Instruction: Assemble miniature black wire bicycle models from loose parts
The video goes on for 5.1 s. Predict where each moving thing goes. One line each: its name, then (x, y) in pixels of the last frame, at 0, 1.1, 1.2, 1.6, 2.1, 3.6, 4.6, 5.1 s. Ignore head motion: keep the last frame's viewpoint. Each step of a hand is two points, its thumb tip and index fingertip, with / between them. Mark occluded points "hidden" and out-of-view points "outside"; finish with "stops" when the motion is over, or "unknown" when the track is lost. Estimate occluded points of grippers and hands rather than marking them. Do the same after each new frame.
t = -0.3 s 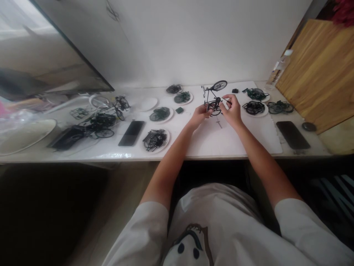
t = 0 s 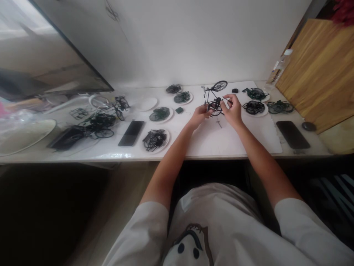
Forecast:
left hand: (214, 111)/(212, 109) (214, 111)/(212, 111) (213, 110)/(212, 110) (206, 100)/(204, 101) (196, 95)/(201, 100) (209, 102)/(207, 106) (212, 106)/(210, 108) (212, 105)/(210, 107)
right hand: (221, 100)/(224, 99) (216, 103)/(219, 104) (217, 103)/(219, 104) (216, 105)/(220, 106) (216, 106)/(219, 106) (220, 100)/(219, 99) (214, 106)/(217, 106) (220, 100)/(224, 103)

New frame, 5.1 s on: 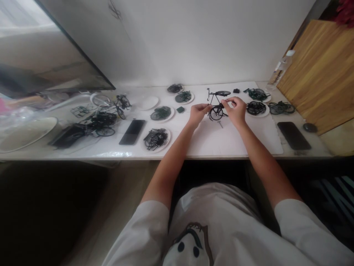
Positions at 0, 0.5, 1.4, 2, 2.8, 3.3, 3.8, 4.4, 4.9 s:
black miniature bicycle model: (217, 103) (216, 102) (209, 103) (215, 103) (218, 104) (219, 106) (212, 96) (121, 102) (121, 104)
small screwdriver: (231, 103) (226, 108) (226, 107) (226, 107) (234, 101) (237, 100) (235, 101) (231, 102) (228, 104)
left hand: (213, 105)/(211, 107) (212, 105)/(210, 107) (206, 101)/(205, 106) (208, 99)/(210, 104) (208, 105)/(207, 104) (212, 103)/(209, 108) (194, 87)/(192, 91) (125, 100)/(124, 105) (123, 105)/(123, 109)
right hand: (222, 100)/(225, 103) (214, 107)/(218, 108) (208, 117)/(209, 109) (215, 105)/(218, 103) (228, 95)/(230, 101) (232, 91)/(229, 99) (236, 89)/(230, 98) (224, 96)/(224, 103) (223, 101)/(222, 106)

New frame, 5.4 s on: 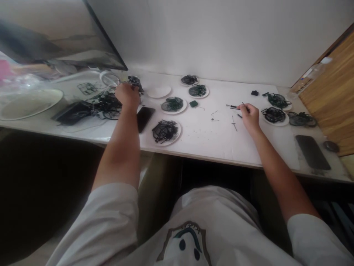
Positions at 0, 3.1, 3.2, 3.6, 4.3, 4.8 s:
white paper plate: (166, 132) (166, 132) (166, 132) (166, 132) (166, 132) (175, 131)
pile of black bicycle parts: (165, 131) (165, 131) (165, 131) (165, 131) (165, 131) (174, 129)
right hand: (240, 103)/(238, 109) (237, 112)/(235, 114) stops

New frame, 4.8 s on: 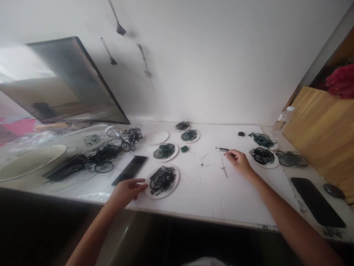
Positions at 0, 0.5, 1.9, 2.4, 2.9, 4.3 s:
white paper plate: (163, 182) (183, 174) (163, 143) (161, 139) (158, 136) (158, 136)
pile of black bicycle parts: (162, 180) (183, 172) (220, 160) stops
small screwdriver: (231, 155) (232, 154) (239, 148) (241, 148) (244, 151) (244, 151)
left hand: (150, 184)/(145, 182) (174, 173)/(169, 173) (158, 138)/(153, 143) unknown
right hand: (226, 155)/(224, 155) (227, 153)/(226, 154) (235, 145)/(232, 148) (238, 144)/(235, 147) (239, 147)/(247, 156) (237, 147)/(246, 154)

